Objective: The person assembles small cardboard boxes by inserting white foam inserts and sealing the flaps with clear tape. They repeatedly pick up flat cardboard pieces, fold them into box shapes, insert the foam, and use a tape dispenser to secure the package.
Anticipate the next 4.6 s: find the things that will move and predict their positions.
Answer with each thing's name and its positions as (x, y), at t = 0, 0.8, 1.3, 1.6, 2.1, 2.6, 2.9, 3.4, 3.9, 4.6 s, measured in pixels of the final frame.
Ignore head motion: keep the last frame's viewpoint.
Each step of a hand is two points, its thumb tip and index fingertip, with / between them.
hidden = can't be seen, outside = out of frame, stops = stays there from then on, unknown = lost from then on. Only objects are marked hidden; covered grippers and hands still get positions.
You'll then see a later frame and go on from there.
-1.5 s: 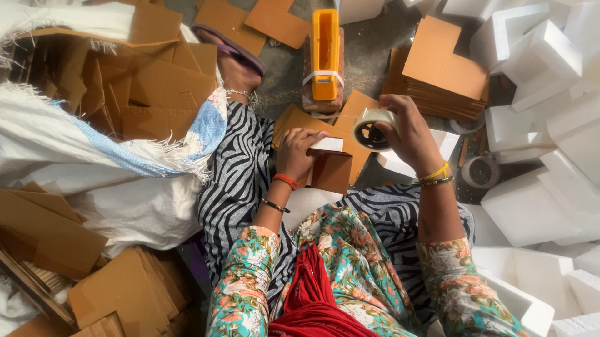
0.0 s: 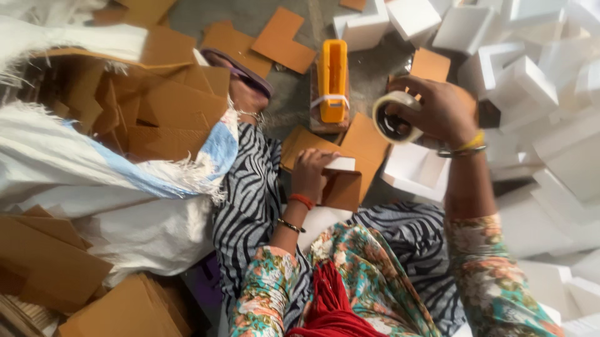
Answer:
roll of clear tape: (397, 118) (331, 62) stops
left hand: (323, 169)/(337, 155) (330, 168)/(337, 153) stops
right hand: (390, 106)/(391, 86) (327, 41)/(336, 43) (332, 85)/(328, 52) (332, 82)/(330, 52) (338, 48)/(337, 48) (330, 86)/(328, 41) (333, 63)/(339, 25) (335, 61)/(339, 38) (339, 87)/(331, 75) (344, 131)/(342, 126)

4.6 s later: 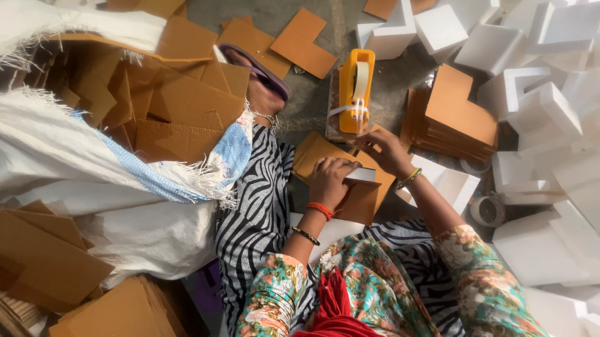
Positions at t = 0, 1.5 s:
right hand: (361, 145)/(358, 140) (360, 189)/(365, 163)

